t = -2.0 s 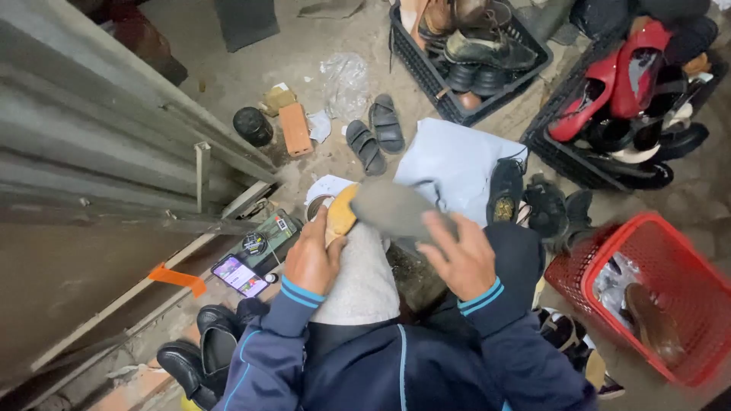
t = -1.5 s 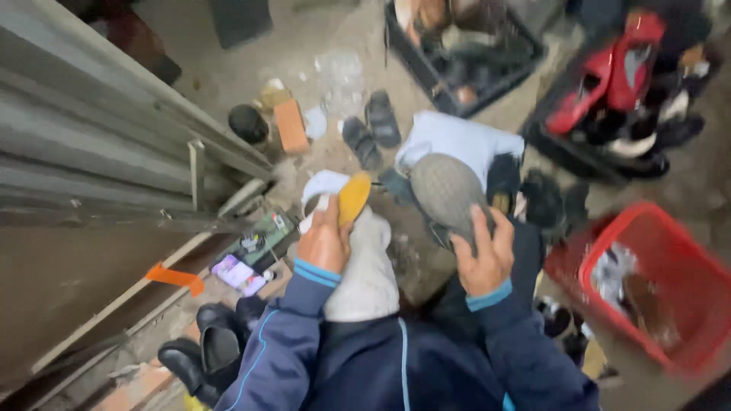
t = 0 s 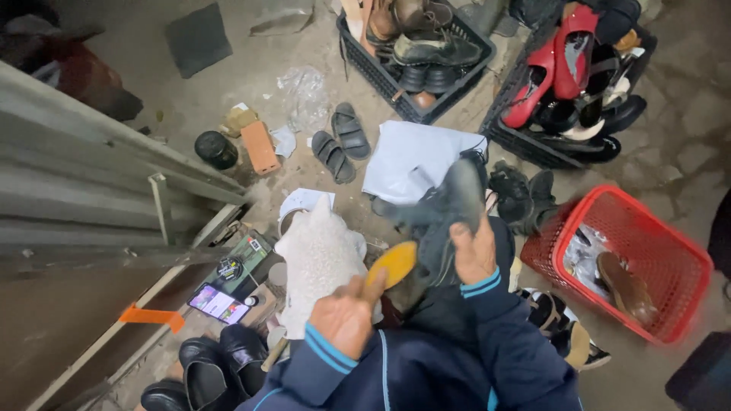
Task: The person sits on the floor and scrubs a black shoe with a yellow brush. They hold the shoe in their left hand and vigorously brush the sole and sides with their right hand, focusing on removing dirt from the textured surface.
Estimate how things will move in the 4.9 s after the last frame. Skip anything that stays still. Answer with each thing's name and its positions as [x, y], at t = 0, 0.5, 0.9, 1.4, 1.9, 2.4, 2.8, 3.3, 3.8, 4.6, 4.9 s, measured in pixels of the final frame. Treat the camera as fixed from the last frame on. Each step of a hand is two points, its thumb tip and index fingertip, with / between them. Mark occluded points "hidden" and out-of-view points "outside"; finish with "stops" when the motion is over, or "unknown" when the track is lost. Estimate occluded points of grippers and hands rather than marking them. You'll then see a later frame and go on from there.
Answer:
black lace-up shoe: [448, 219] [454, 210] [431, 228] [468, 218] [448, 228] [461, 214] [425, 228] [423, 223] [440, 206] [446, 202] [450, 192]
yellow shoe brush: [391, 267] [402, 246] [393, 249] [419, 273] [426, 279] [397, 269] [411, 249] [397, 247] [418, 206] [417, 233] [415, 239]
left hand: [361, 306]/[381, 269] [370, 287]/[394, 250] [374, 275]/[394, 250] [394, 304]/[402, 274] [402, 302]/[414, 279] [381, 299]/[385, 277] [408, 267]/[411, 242] [401, 258]/[402, 228] [414, 228]/[421, 199] [398, 257]/[403, 237] [392, 265]/[398, 243]
right hand: [458, 222]/[471, 190] [462, 206]/[462, 178] [432, 213]/[432, 199] [512, 198]/[450, 194] [490, 205]/[425, 208] [492, 195]/[449, 191] [457, 225]/[438, 210] [442, 206]/[440, 212] [454, 181]/[450, 181] [469, 192]/[461, 187] [467, 185]/[467, 168]

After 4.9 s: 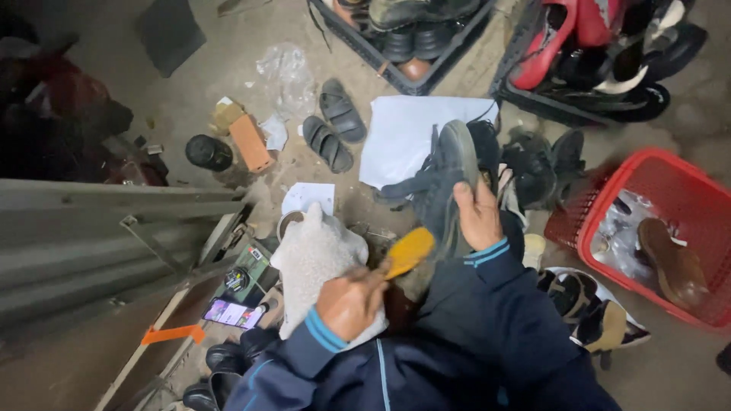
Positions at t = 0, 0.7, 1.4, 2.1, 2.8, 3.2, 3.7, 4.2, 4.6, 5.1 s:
black lace-up shoe: [445, 192] [390, 223] [398, 237] [320, 280] [327, 254] [323, 249] [340, 263] [353, 267] [349, 275] [345, 270]
yellow shoe brush: [407, 253] [326, 234] [316, 255] [276, 268] [299, 267] [324, 269] [314, 268] [313, 273] [268, 259] [269, 265]
left hand: [383, 286]/[389, 259] [322, 274]/[310, 250] [308, 298]/[300, 267] [287, 291]/[262, 277] [302, 288]/[285, 260] [318, 293]/[308, 270] [315, 292]/[297, 264] [318, 298]/[294, 263] [274, 275]/[251, 252] [276, 281]/[251, 258]
right hand: [462, 185]/[466, 159] [382, 257]/[386, 207] [414, 220]/[406, 210] [309, 294]/[317, 235] [336, 302]/[340, 244] [341, 292]/[343, 239] [352, 299]/[350, 248] [372, 299]/[368, 252] [382, 310]/[373, 261] [383, 303]/[371, 255]

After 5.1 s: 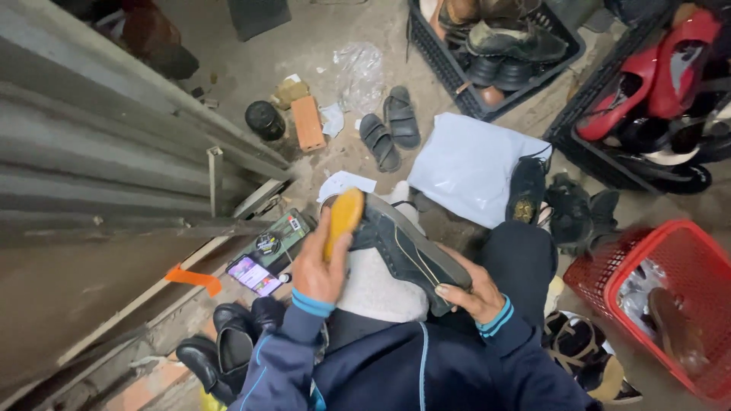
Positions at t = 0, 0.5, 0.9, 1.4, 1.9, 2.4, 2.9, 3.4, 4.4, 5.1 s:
black lace-up shoe: [405, 248] [402, 245] [391, 219] [385, 211] [386, 212] [390, 186] [418, 187] [407, 190] [390, 255] [403, 232]
yellow shoe brush: [344, 221] [353, 224] [393, 249] [381, 243] [360, 227] [385, 258] [370, 236] [362, 239] [357, 226] [389, 244]
left hand: [347, 238]/[329, 210] [356, 242]/[338, 211] [390, 274]/[379, 238] [386, 263]/[371, 232] [364, 243]/[345, 211] [388, 279]/[371, 243] [377, 256]/[360, 228] [366, 258]/[351, 229] [366, 245]/[351, 215] [391, 263]/[385, 230]
right hand: [437, 286]/[432, 241] [435, 257]/[422, 233] [433, 234]/[417, 215] [420, 228]/[409, 210] [407, 232]/[406, 209] [413, 207]/[417, 196] [406, 216]/[430, 207] [392, 222]/[423, 196] [415, 263]/[406, 237] [430, 232]/[407, 253]

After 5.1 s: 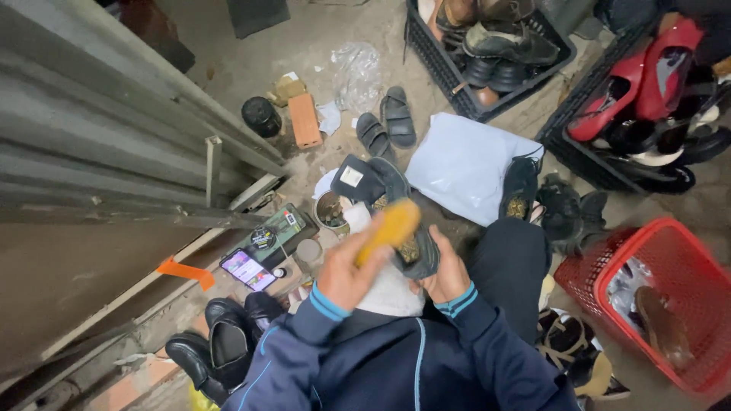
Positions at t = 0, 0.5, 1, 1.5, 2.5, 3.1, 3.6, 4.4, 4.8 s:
black lace-up shoe: [402, 223] [427, 189] [400, 197] [390, 236] [388, 236] [390, 234] [407, 246] [403, 250] [388, 256]
yellow shoe brush: [389, 231] [418, 246] [396, 230] [357, 246] [342, 229] [335, 226] [353, 242] [358, 235] [344, 234]
left hand: [392, 250]/[386, 218] [419, 271]/[415, 236] [394, 256]/[377, 219] [353, 267]/[342, 240] [344, 248]/[328, 220] [336, 243]/[320, 213] [353, 261]/[340, 231] [357, 254]/[345, 221] [343, 255]/[327, 222]
right hand: [429, 223]/[406, 244] [453, 211]/[438, 219] [429, 221]/[398, 215] [404, 256]/[384, 264] [398, 265]/[418, 230] [404, 264]/[408, 237] [412, 252]/[404, 237] [437, 240]/[410, 233] [389, 264]/[370, 250]

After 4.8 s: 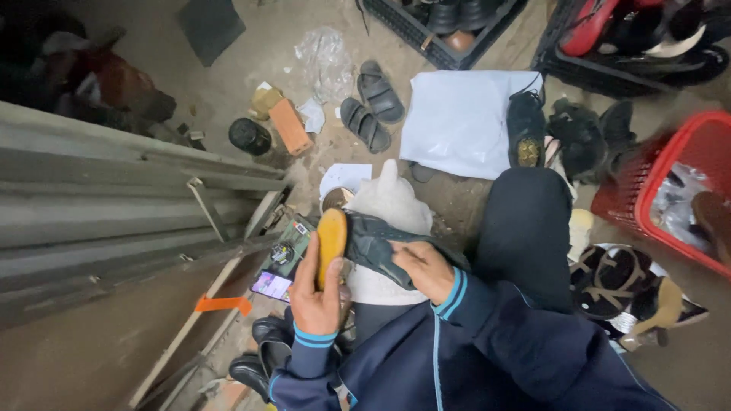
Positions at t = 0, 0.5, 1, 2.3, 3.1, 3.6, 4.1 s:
black lace-up shoe: [388, 248] [384, 243] [376, 242] [375, 238] [377, 238] [373, 236] [367, 225]
yellow shoe brush: [331, 243] [331, 241] [361, 261] [349, 230] [355, 239] [327, 220] [385, 266]
left hand: [336, 264]/[312, 236] [335, 261]/[314, 235] [358, 286]/[343, 250] [351, 251]/[340, 227] [353, 263]/[341, 230] [329, 246]/[311, 216] [384, 287]/[374, 251]
right hand: [390, 255]/[370, 246] [398, 247]/[388, 239] [386, 250]/[375, 240] [378, 240]/[374, 216] [391, 205]/[368, 223] [407, 192]/[367, 219] [424, 190]/[371, 211]

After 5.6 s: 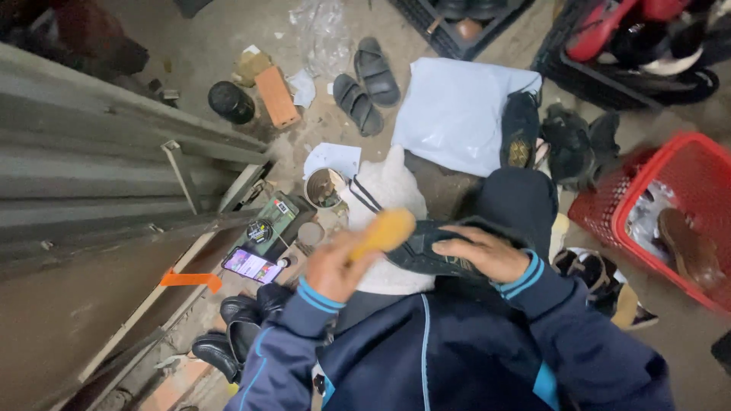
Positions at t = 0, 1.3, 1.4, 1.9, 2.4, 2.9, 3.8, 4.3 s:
black lace-up shoe: [445, 248] [431, 241] [435, 237] [437, 237] [444, 234] [437, 226] [434, 227] [426, 226]
yellow shoe brush: [382, 235] [245, 225] [224, 245] [342, 220] [338, 202] [372, 214] [366, 237] [403, 249]
left hand: [381, 257]/[372, 239] [299, 240]/[292, 270] [276, 254]/[277, 280] [369, 236]/[338, 209] [348, 234]/[337, 201] [372, 231]/[359, 201] [367, 258]/[359, 229] [398, 274]/[392, 242]
right hand: [433, 242]/[431, 232] [440, 239]/[423, 235] [443, 236]/[427, 233] [440, 234]/[421, 222] [446, 219]/[432, 224] [431, 212]/[423, 215] [443, 231]/[428, 224] [437, 248]/[425, 229]

